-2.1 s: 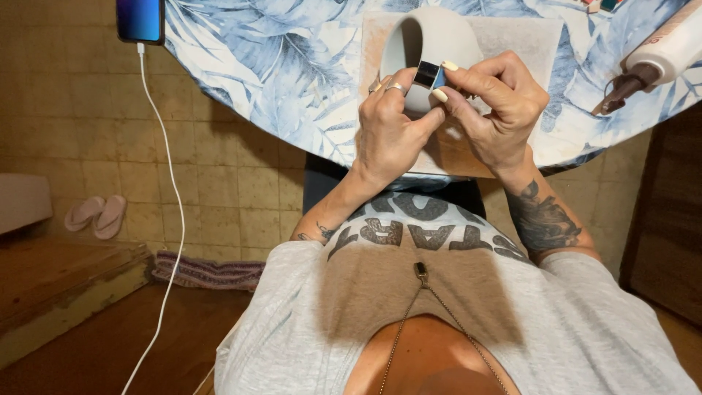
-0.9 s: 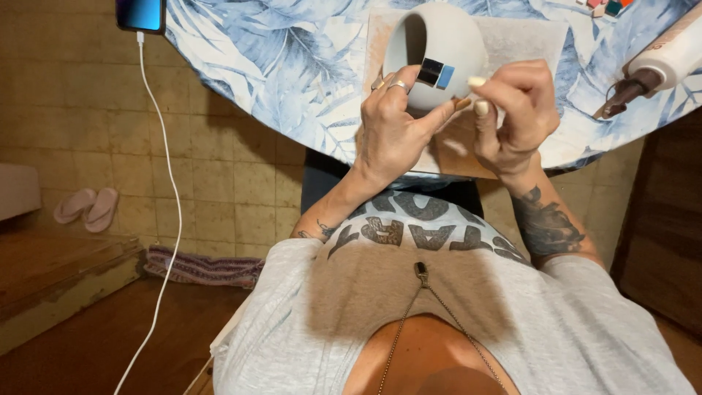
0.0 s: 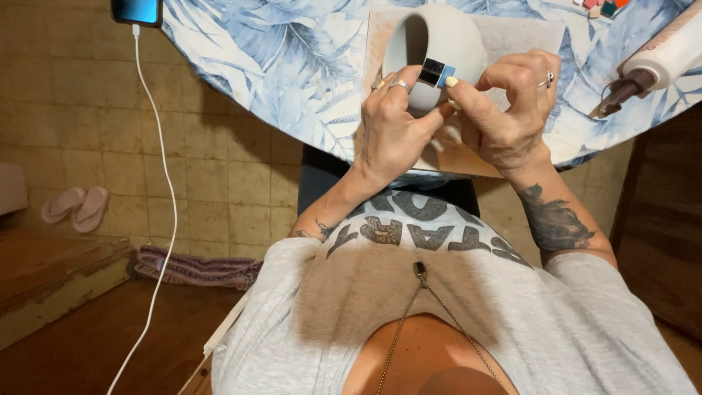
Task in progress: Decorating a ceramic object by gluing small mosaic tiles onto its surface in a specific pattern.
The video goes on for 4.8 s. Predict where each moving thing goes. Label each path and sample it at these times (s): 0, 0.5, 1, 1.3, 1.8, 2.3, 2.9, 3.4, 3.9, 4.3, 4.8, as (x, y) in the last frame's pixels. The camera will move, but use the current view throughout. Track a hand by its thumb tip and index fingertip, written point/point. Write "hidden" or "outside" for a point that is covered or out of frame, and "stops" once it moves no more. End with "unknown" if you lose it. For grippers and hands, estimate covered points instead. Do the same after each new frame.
round grey ceramic pot: (435, 56) (450, 29) (468, 0) outside outside outside outside outside outside outside outside
light blue mosaic tile: (445, 76) (455, 43) (470, 8) outside outside outside outside outside hidden hidden hidden
left hand: (451, 101)/(429, 76) (460, 81)/(444, 36) (444, 48)/outside (452, 29)/outside (448, 10)/outside (449, 13)/outside (445, 12)/outside (448, 9)/outside (448, 9)/outside (447, 3)/outside (457, 11)/outside
right hand: (468, 92)/(451, 81) (591, 32)/(568, 11) outside outside (499, 31)/outside (497, 16)/outside (485, 10)/outside (488, 10)/outside (488, 7)/outside (489, 4)/outside (488, 4)/outside

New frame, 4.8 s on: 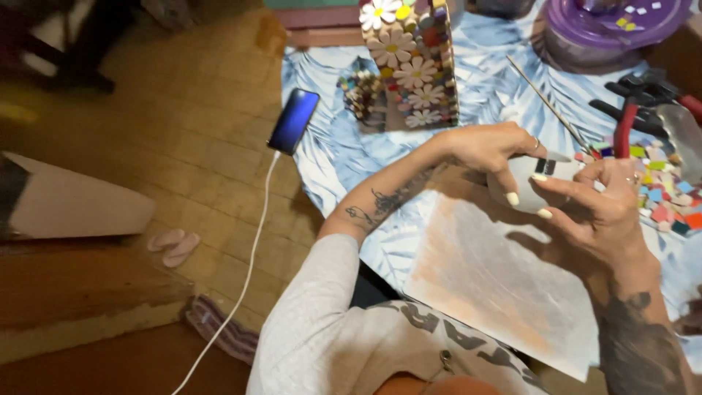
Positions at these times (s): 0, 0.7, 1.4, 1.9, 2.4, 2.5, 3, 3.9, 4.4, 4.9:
left hand: (515, 205)/(538, 177) (518, 197)/(531, 170) (515, 200)/(531, 175) (515, 206)/(530, 178) (516, 205)/(528, 178) (515, 205)/(526, 176) (520, 201)/(538, 174) (514, 206)/(517, 176) (505, 210)/(507, 173) (500, 215)/(507, 176)
right hand: (544, 205)/(544, 181) (543, 206)/(541, 176) (542, 211)/(541, 178) (542, 211)/(542, 181) (543, 210)/(542, 179) (542, 210)/(544, 178) (541, 209)/(543, 180) (538, 210)/(541, 177) (614, 192)/(617, 174) (526, 233)/(526, 197)

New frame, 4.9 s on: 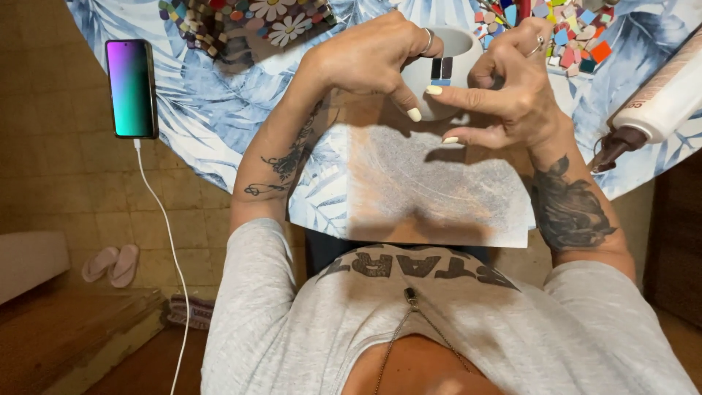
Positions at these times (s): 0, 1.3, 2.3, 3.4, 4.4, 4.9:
round grey ceramic pot: (441, 72) (439, 74) (439, 75) (416, 104) hidden hidden
light blue mosaic tile: (441, 82) (440, 81) (440, 88) (416, 99) hidden hidden
left hand: (416, 123)/(410, 73) (415, 122)/(409, 72) (414, 124)/(412, 75) (397, 135)/(421, 79) unknown
right hand: (447, 137)/(435, 95) (452, 125)/(436, 87) (502, 123)/(488, 69) unknown

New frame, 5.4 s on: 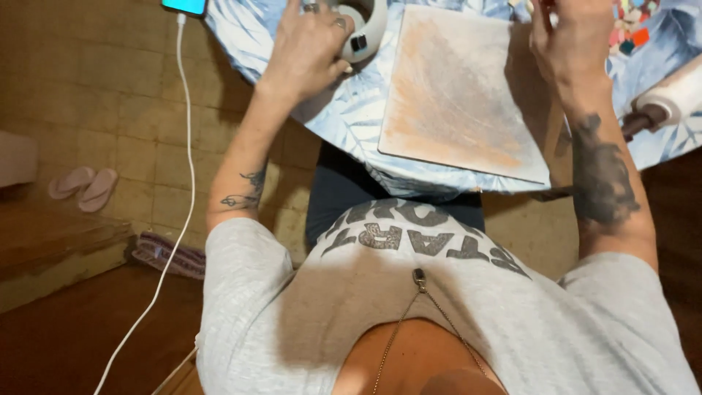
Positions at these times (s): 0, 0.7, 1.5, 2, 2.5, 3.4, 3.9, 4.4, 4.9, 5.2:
round grey ceramic pot: (353, 24) (341, 59) (341, 59) (341, 59) (341, 59) (341, 59) hidden hidden hidden hidden
small lilac mosaic tile: hidden (462, 132) (444, 123) hidden hidden (440, 131) hidden hidden hidden (436, 130)
left hand: (348, 62)/(338, 38) (449, 152)/(455, 134) (441, 128)/(442, 115) (427, 189)/(435, 168) (424, 193)/(432, 160) (435, 140)/(440, 120) (425, 179)/(431, 150) (420, 197)/(428, 152) (436, 184)/(433, 142) (433, 143)/(433, 116)

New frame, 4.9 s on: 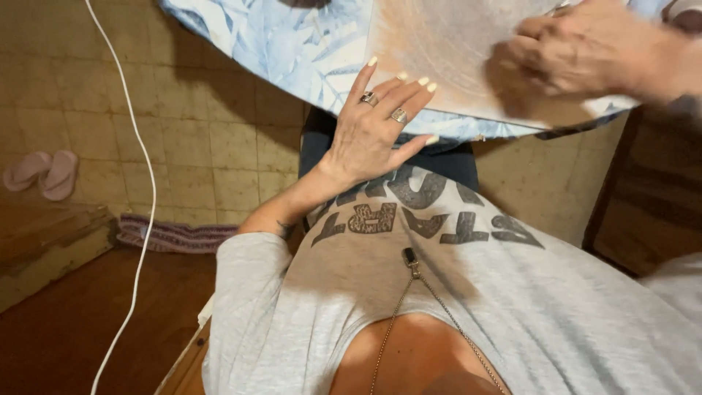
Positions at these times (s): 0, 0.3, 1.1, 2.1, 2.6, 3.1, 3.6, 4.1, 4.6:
small lilac mosaic tile: hidden (437, 72) hidden hidden (450, 79) (447, 85) (456, 84) (466, 83) (474, 82)
left hand: (438, 138)/(433, 88) (433, 89)/(433, 53) (440, 119)/(443, 86) (430, 153)/(434, 101) (446, 96)/(453, 65) (444, 96)/(454, 70) (426, 158)/(437, 116) (425, 152)/(436, 109) (453, 104)/(456, 68)
right hand: (519, 76)/(530, 57) (444, 70)/(436, 82) (464, 96)/(477, 94) (583, 87)/(560, 74) (457, 76)/(444, 96) (451, 84)/(439, 98) (452, 97)/(469, 91) (430, 55)/(457, 69) (483, 79)/(488, 98)

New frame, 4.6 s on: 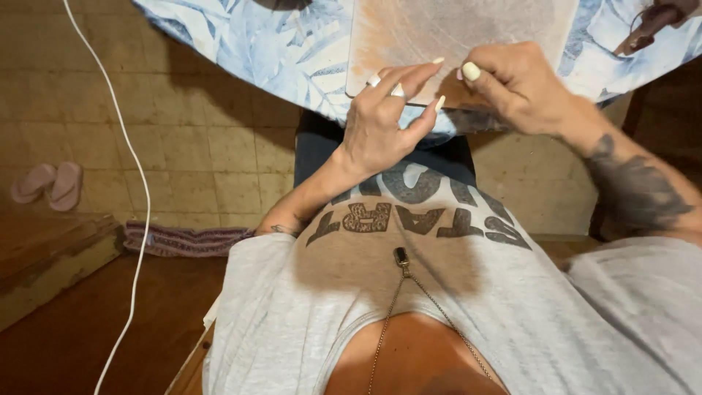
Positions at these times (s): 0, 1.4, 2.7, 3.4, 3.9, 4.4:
small lilac mosaic tile: (460, 75) hidden (425, 78) hidden hidden (435, 74)
left hand: (438, 98)/(438, 62) (411, 145)/(418, 101) (422, 89)/(421, 70) (412, 146)/(416, 104) (416, 151)/(417, 106) (432, 90)/(433, 60)
right hand: (467, 72)/(475, 91) (378, 23)/(384, 23) (433, 78)/(426, 98) unknown

